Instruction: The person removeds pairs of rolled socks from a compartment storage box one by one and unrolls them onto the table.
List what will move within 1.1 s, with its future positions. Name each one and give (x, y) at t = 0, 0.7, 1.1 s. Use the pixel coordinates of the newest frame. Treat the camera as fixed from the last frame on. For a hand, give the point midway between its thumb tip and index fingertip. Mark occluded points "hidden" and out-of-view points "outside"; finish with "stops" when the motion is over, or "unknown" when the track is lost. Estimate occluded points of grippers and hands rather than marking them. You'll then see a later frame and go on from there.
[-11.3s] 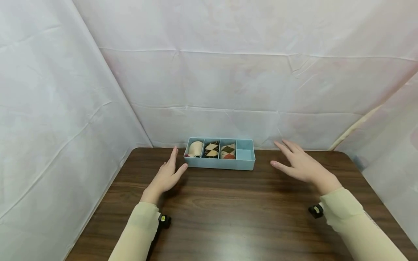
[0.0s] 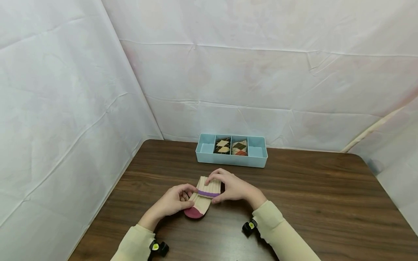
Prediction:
cream sock with purple stripes: (207, 194) (209, 200) (210, 203)
right hand: (207, 194) (216, 180) (221, 178)

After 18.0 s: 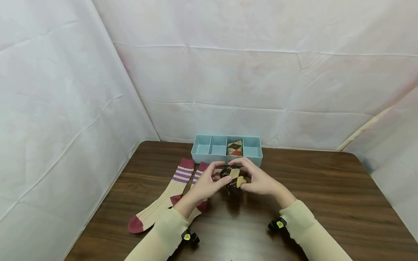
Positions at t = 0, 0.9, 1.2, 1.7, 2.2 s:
rolled dark brown argyle socks: (234, 179) (234, 181) (235, 184) (239, 187) (239, 190)
left hand: (227, 171) (226, 176) (227, 180) (230, 188) (231, 193)
right hand: (235, 175) (231, 186) (234, 188) (239, 188) (237, 193)

